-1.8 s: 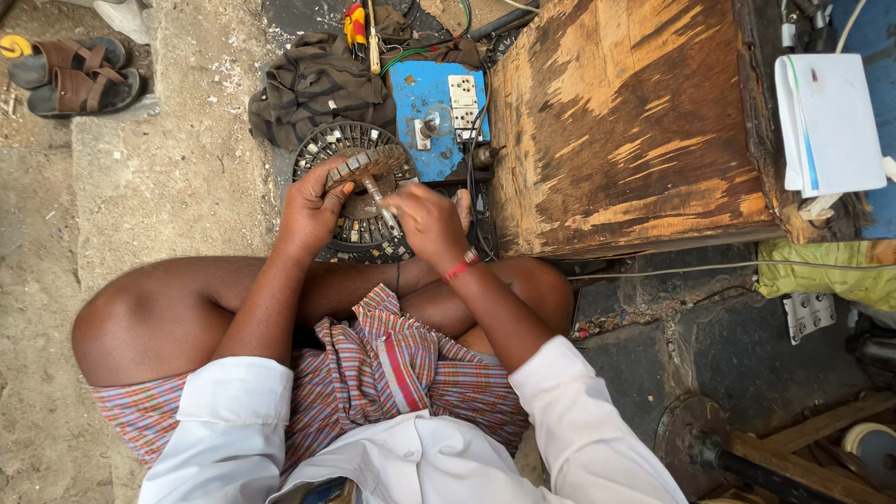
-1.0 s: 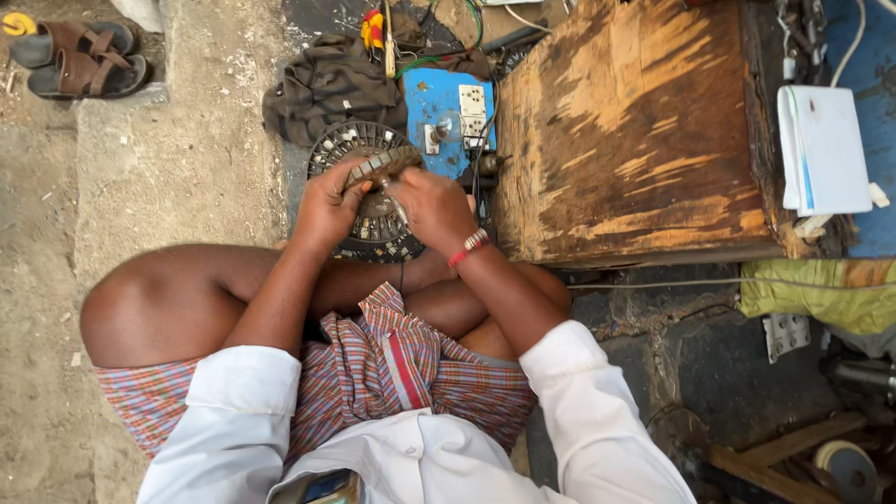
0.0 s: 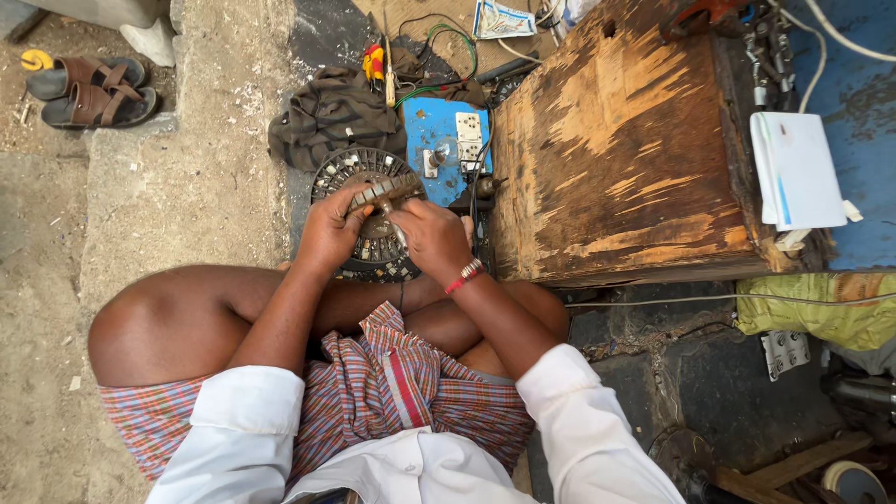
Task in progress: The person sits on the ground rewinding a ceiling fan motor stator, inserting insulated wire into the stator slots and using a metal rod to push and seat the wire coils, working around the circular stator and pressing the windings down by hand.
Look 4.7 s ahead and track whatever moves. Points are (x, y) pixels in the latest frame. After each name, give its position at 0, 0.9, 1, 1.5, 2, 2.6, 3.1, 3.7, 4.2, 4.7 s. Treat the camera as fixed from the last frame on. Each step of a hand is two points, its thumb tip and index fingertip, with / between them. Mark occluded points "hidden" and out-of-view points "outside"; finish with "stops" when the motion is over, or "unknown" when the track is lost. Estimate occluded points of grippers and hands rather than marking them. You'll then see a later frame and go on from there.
left hand: (370, 209)/(372, 187) (371, 209)/(372, 187) (370, 209)/(372, 186) (373, 207)/(374, 184) (373, 207)/(372, 185) (371, 207)/(372, 184) (384, 209)/(385, 183) (382, 201)/(389, 175) (379, 200)/(385, 173) (387, 201)/(389, 178)
right hand: (403, 222)/(390, 216) (397, 217)/(388, 209) (398, 214)/(386, 202) (397, 219)/(384, 206) (407, 218)/(393, 208) (399, 199)/(394, 194) (405, 209)/(395, 204) (416, 213)/(403, 207) (409, 212)/(402, 212) (416, 228)/(408, 228)

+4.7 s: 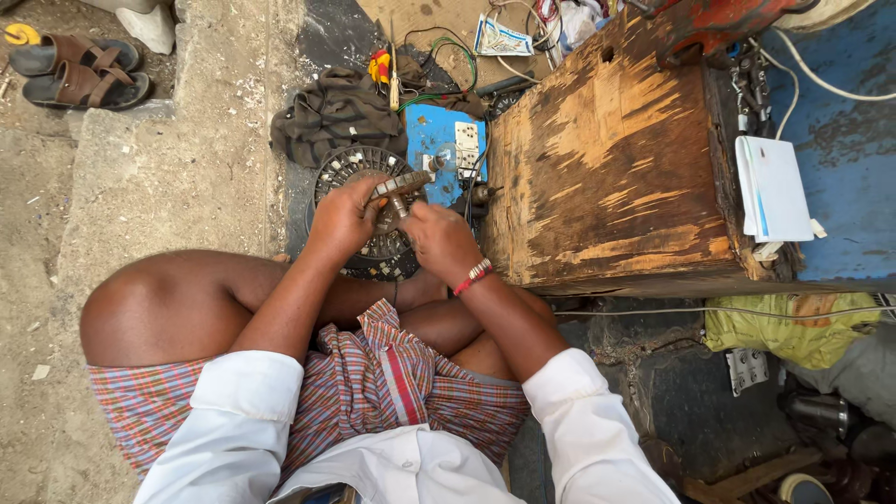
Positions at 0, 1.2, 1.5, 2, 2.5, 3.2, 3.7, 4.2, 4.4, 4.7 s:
round slotted metal fan stator with shaft: (398, 186) (389, 188) (384, 189) stops
left hand: (384, 201)/(388, 178) (375, 204)/(381, 180) (370, 204)/(372, 180) (363, 205)/(368, 184) (366, 206)/(367, 183) (371, 203)/(368, 187) stops
right hand: (411, 230)/(403, 228) (415, 218)/(404, 215) (423, 231)/(418, 228) (424, 223)/(417, 220) (404, 229)/(398, 225) (397, 220)/(392, 215) (393, 217)/(389, 212) (396, 208)/(392, 200) stops

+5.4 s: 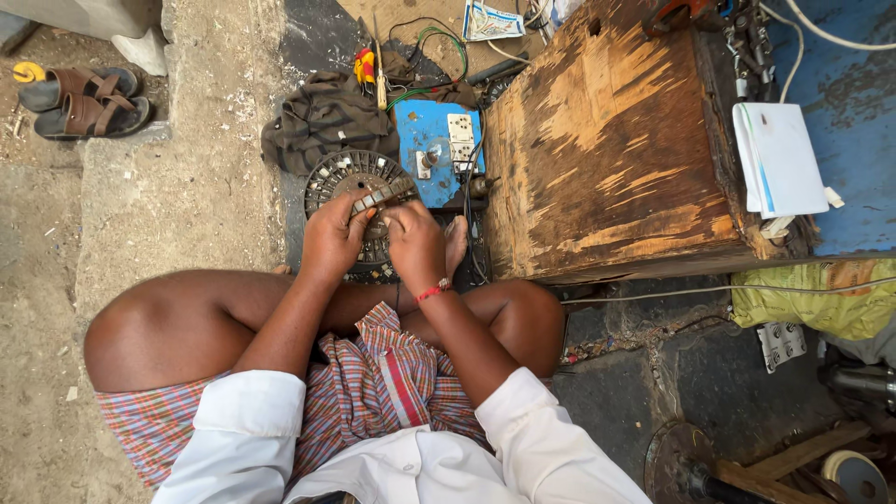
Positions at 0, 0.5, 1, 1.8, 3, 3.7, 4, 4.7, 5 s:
right hand: (389, 215)/(386, 211) (389, 213)/(387, 208) (389, 209)/(386, 202) (404, 219)/(400, 216) (407, 244)/(405, 239) (406, 251)/(397, 249) (405, 243)/(393, 242) (397, 222)/(391, 218) (417, 259)/(409, 263)

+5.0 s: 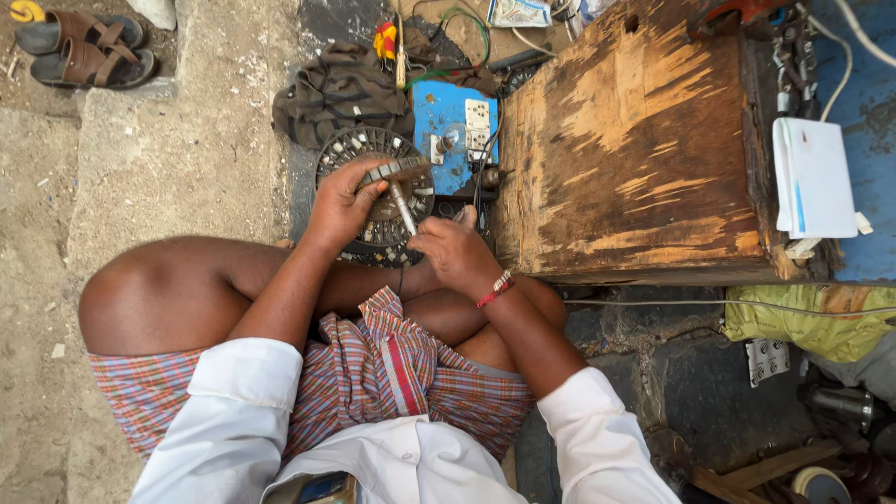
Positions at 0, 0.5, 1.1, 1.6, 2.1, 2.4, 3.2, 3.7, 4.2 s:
right hand: (422, 246)/(414, 248) (437, 212)/(430, 210) (423, 212)/(416, 209) (420, 233)/(410, 229) (419, 238)/(414, 236) (413, 214)/(402, 213) (401, 191)/(391, 186) (399, 194)/(393, 190) (405, 200)/(397, 195)

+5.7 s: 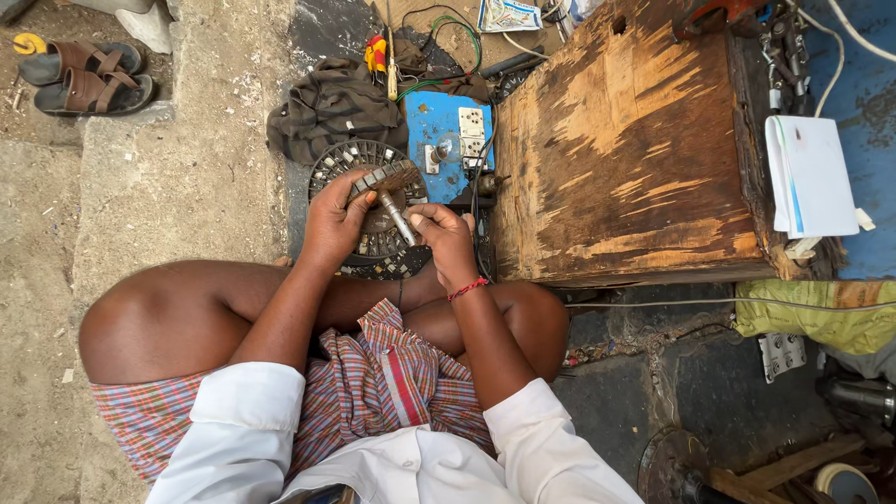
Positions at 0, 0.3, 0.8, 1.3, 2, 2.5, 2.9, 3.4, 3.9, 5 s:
right hand: (415, 218)/(409, 213) (415, 230)/(407, 226) (416, 228)/(409, 223) (408, 241)/(399, 236) (400, 220)/(386, 217) (400, 213)/(389, 208) (397, 209)/(387, 204) (401, 226)/(388, 222) (398, 229)/(387, 225) (397, 214)/(384, 209)

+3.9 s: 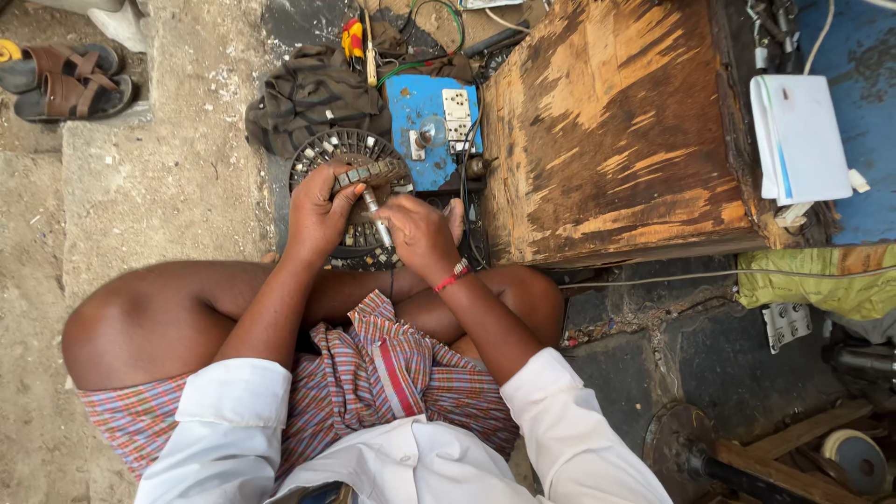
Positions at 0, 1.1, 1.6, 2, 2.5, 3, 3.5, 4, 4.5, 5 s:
right hand: (387, 219)/(375, 215) (384, 204)/(371, 199) (386, 201)/(375, 194) (387, 200)/(377, 194) (390, 215)/(377, 206) (396, 221)/(382, 218) (392, 211)/(378, 208) (382, 204)/(370, 200) (396, 234)/(389, 236) (443, 223)/(437, 218)

